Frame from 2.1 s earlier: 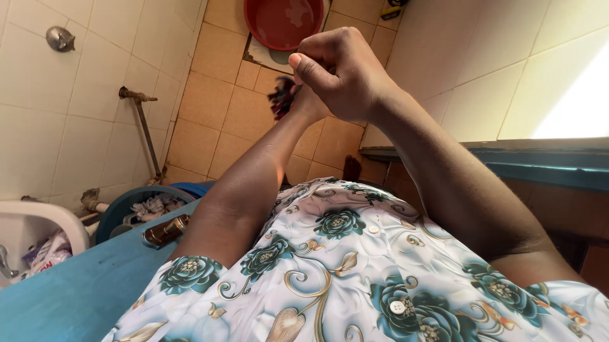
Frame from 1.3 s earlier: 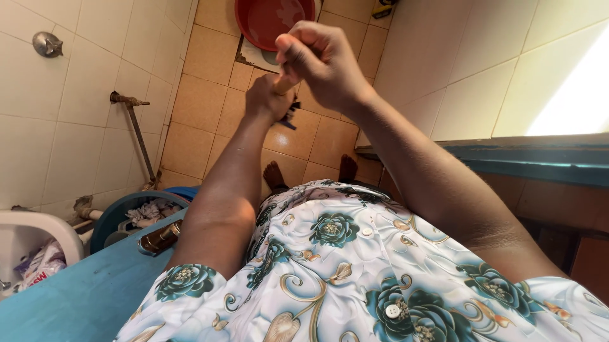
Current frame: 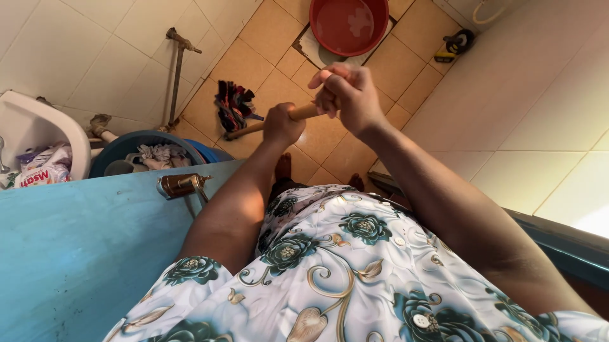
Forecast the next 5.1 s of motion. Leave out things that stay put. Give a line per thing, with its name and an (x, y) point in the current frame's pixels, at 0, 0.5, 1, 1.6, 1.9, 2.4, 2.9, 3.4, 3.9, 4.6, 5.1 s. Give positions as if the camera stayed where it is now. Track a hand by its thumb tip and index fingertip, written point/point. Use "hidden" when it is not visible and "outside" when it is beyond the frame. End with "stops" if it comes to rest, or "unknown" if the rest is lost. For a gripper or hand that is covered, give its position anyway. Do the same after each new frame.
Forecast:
wooden-handled rag mop: (293, 114) (316, 85) (352, 89) (324, 99) (301, 117) (302, 141) (283, 126) (233, 114) (221, 118) (257, 137) (263, 163)
left hand: (303, 113)/(296, 118) (354, 76)/(351, 86) (359, 91)/(353, 96) (344, 101)/(339, 107) (334, 98)/(346, 93) (322, 143)/(321, 144) (267, 119)/(279, 106) (199, 79)/(220, 59) (203, 101)/(191, 89) (216, 115)/(221, 109) (213, 150)/(224, 172)
right hand: (324, 73)/(315, 89) (344, 74)/(344, 94) (404, 26)/(386, 45) (331, 54)/(331, 81) (306, 93)/(308, 106) (291, 136)/(293, 139) (260, 68)/(268, 83) (194, 67)/(213, 69) (189, 96)/(205, 96) (245, 140)/(250, 132) (266, 167)/(268, 158)

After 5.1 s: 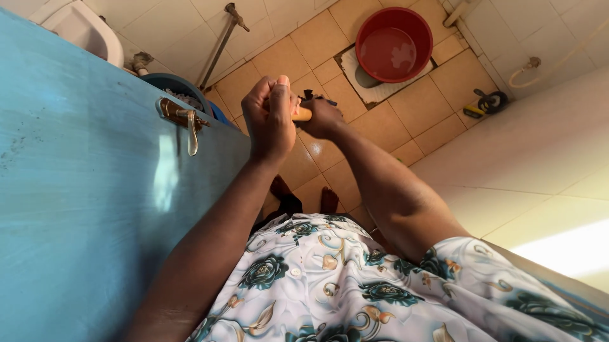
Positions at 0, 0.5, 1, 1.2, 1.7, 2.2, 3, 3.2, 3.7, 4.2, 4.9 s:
wooden-handled rag mop: (306, 114) (309, 129) (297, 130) (267, 124) (278, 114) (304, 110) (311, 100) (298, 111) (300, 105) (283, 116) (303, 108)
left hand: (284, 78)/(286, 104) (287, 77)/(284, 109) (288, 102)/(279, 131) (244, 65)/(242, 95) (242, 69)/(234, 97) (292, 63)/(274, 93) (288, 56)/(280, 84) (272, 46)/(264, 79) (295, 45)/(277, 74) (297, 37)/(288, 69) (286, 56)/(273, 83)
right hand: (297, 124)/(301, 117) (295, 130)/(303, 132) (257, 129)/(260, 129) (258, 136)/(263, 135) (278, 118)/(282, 120) (289, 79)/(285, 87) (304, 112)/(308, 109) (295, 116)/(300, 114) (267, 102)/(270, 98) (262, 109)/(263, 95) (301, 114)/(306, 114)

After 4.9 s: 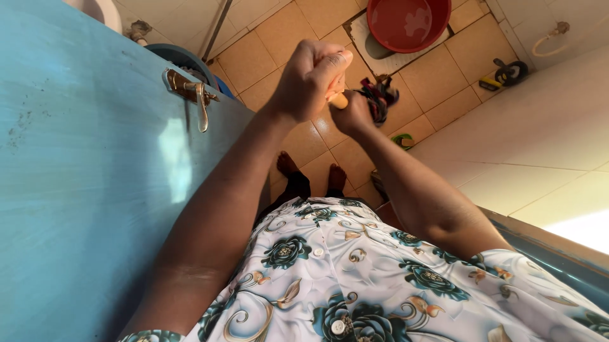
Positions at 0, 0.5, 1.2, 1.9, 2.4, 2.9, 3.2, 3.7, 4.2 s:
wooden-handled rag mop: (341, 102) (336, 100) (348, 86) (331, 91) (333, 103) (334, 116) (350, 83) (327, 77) (330, 82)
left hand: (342, 52)/(324, 83) (346, 36)/(325, 72) (346, 17)/(333, 53) (345, 23)/(327, 58) (367, 55)/(342, 87) (363, 51)/(341, 79) (343, 66)/(333, 97) (297, 20)/(301, 64) outside/(290, 32)
right hand: (329, 104)/(334, 103) (291, 99)/(294, 93) (337, 93)/(343, 92) (318, 89)/(320, 91) (374, 59)/(343, 83) (317, 58)/(310, 64) (312, 86)/(318, 85) (312, 86)/(320, 81) (319, 94)/(330, 93)

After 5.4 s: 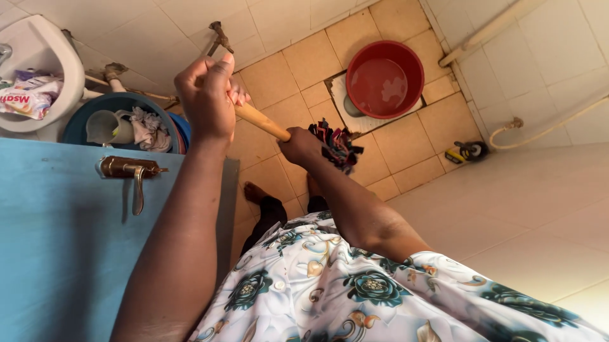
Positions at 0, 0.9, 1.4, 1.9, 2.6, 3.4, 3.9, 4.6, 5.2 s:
wooden-handled rag mop: (284, 135) (270, 32) outside outside outside outside outside outside outside
left hand: (226, 52)/(220, 83) outside outside outside outside outside outside outside outside
right hand: (276, 139)/(283, 137) (275, 55)/(279, 56) (223, 5)/(233, 11) outside (307, 7)/(315, 10) outside outside (322, 20)/(326, 15) (289, 5)/(298, 10)

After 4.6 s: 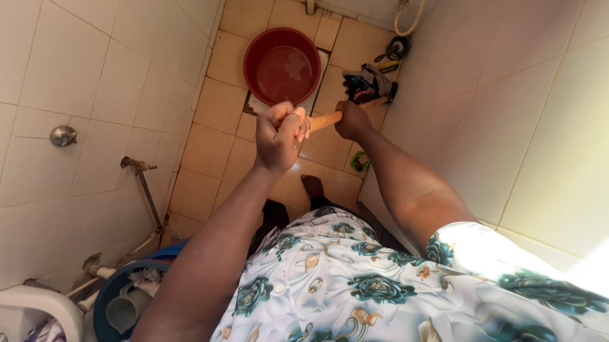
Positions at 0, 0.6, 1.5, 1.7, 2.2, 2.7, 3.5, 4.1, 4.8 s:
wooden-handled rag mop: (335, 117) (318, 122) (342, 104) (340, 104) (331, 123) (295, 123) (320, 93) (310, 118) (309, 121)
left hand: (296, 106)/(287, 128) (285, 70)/(270, 92) (292, 92)/(282, 116) (289, 88)/(278, 112) (296, 95)/(283, 117) (252, 64)/(237, 92) (297, 102)/(285, 127) (274, 64)/(263, 92) (267, 76)/(259, 106)
right hand: (338, 120)/(338, 114) (309, 128)/(316, 126) (341, 105)/(342, 101) (337, 108)/(340, 104) (327, 127)/(331, 124) (287, 126)/(294, 123) (315, 91)/(320, 85) (300, 121)/(309, 120) (306, 124)/(310, 123)

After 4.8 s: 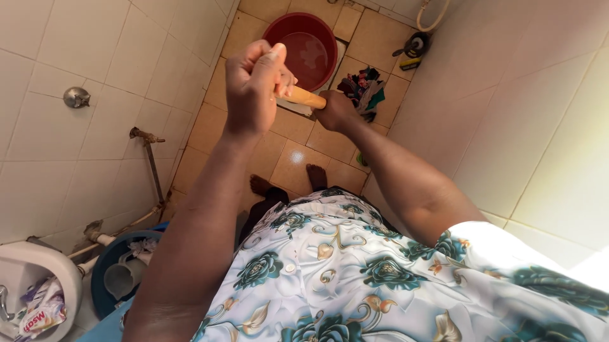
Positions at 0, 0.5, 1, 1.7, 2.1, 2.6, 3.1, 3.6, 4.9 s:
wooden-handled rag mop: (319, 103) (355, 102) (367, 109) (333, 121) (316, 129) (278, 105) (222, 96) (176, 90) (204, 91)
left hand: (280, 49)/(270, 81) (321, 97)/(314, 119) (351, 86)/(335, 111) (299, 54)/(285, 87) (252, 70)/(258, 105) (67, 41)/(92, 80) (73, 63)/(89, 90) outside (176, 49)/(171, 66)
right hand: (314, 108)/(319, 107) (356, 106)/(358, 101) (354, 112)/(362, 107) (315, 116)/(325, 118) (307, 126)/(319, 126) (308, 104)/(312, 100) (268, 95)/(268, 85) (215, 89)/(223, 76) (228, 86)/(228, 79)

